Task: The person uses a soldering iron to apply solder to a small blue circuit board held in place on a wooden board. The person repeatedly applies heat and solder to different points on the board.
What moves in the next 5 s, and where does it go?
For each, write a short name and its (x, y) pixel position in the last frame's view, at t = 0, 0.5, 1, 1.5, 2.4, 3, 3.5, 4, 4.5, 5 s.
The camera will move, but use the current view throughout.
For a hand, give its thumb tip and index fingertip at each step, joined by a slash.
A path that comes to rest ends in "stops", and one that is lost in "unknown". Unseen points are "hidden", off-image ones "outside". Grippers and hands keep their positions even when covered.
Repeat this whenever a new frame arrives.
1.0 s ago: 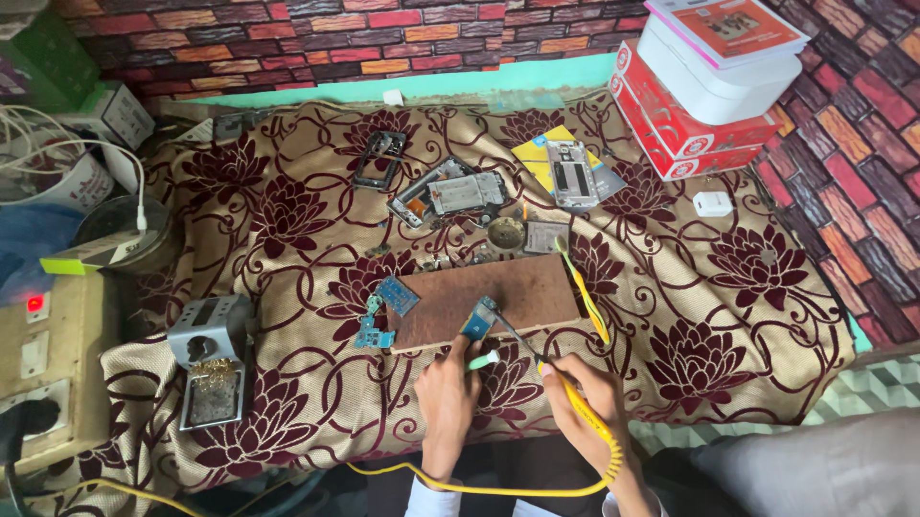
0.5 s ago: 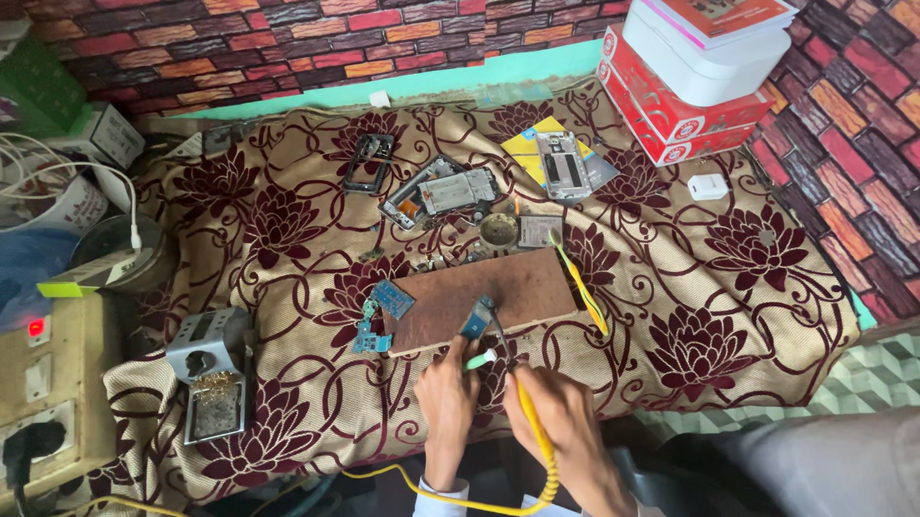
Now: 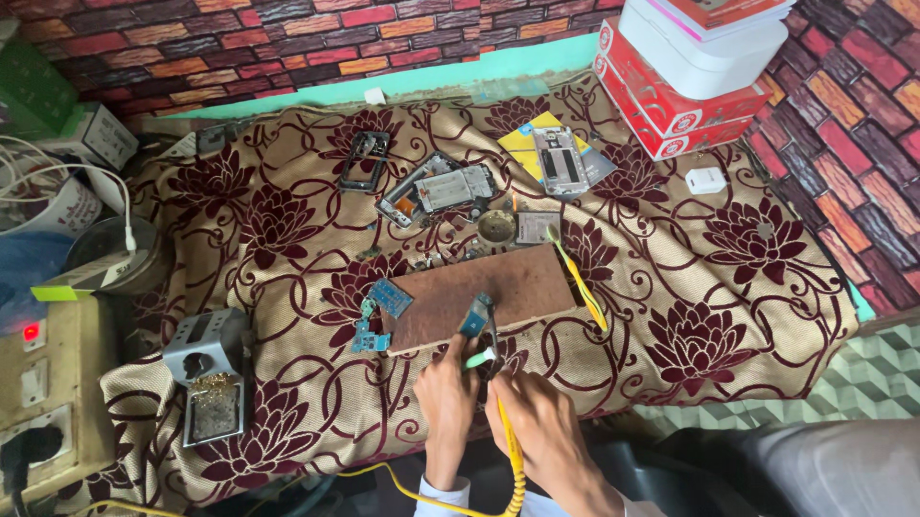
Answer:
yellow soldering iron: (500, 395) (503, 392) (513, 387) (514, 382) (547, 378) (559, 356) (552, 357) (554, 349) (557, 333) (556, 336)
left hand: (469, 363)/(463, 345) (470, 361)/(463, 344) (472, 357)/(463, 347) (470, 365)/(461, 343) (470, 353)/(461, 350) stops
right hand: (493, 402)/(499, 383) (494, 396)/(501, 385) (500, 382)/(514, 387) (502, 376)/(515, 386) (528, 367)/(540, 381) (538, 347)/(547, 360) (531, 347)/(542, 357) (534, 349)/(547, 352) (545, 327)/(558, 348) (539, 340)/(549, 342)

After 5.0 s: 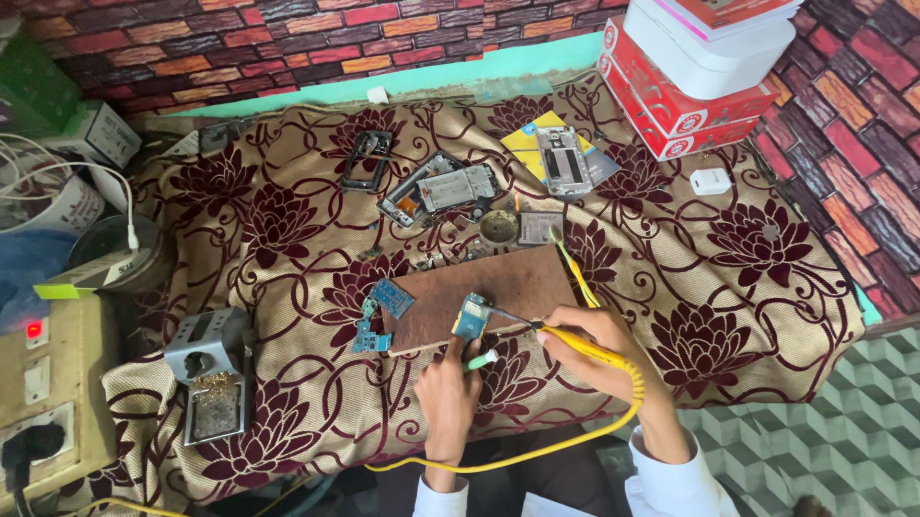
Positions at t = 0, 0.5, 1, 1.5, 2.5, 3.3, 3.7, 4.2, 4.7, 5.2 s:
yellow soldering iron: (558, 335) (558, 332) (579, 342) (569, 348) (569, 343) (564, 345) stops
right hand: (541, 339)/(550, 341) (543, 336)/(555, 343) (565, 341)/(572, 345) (558, 348)/(567, 355) (554, 342)/(564, 349) stops

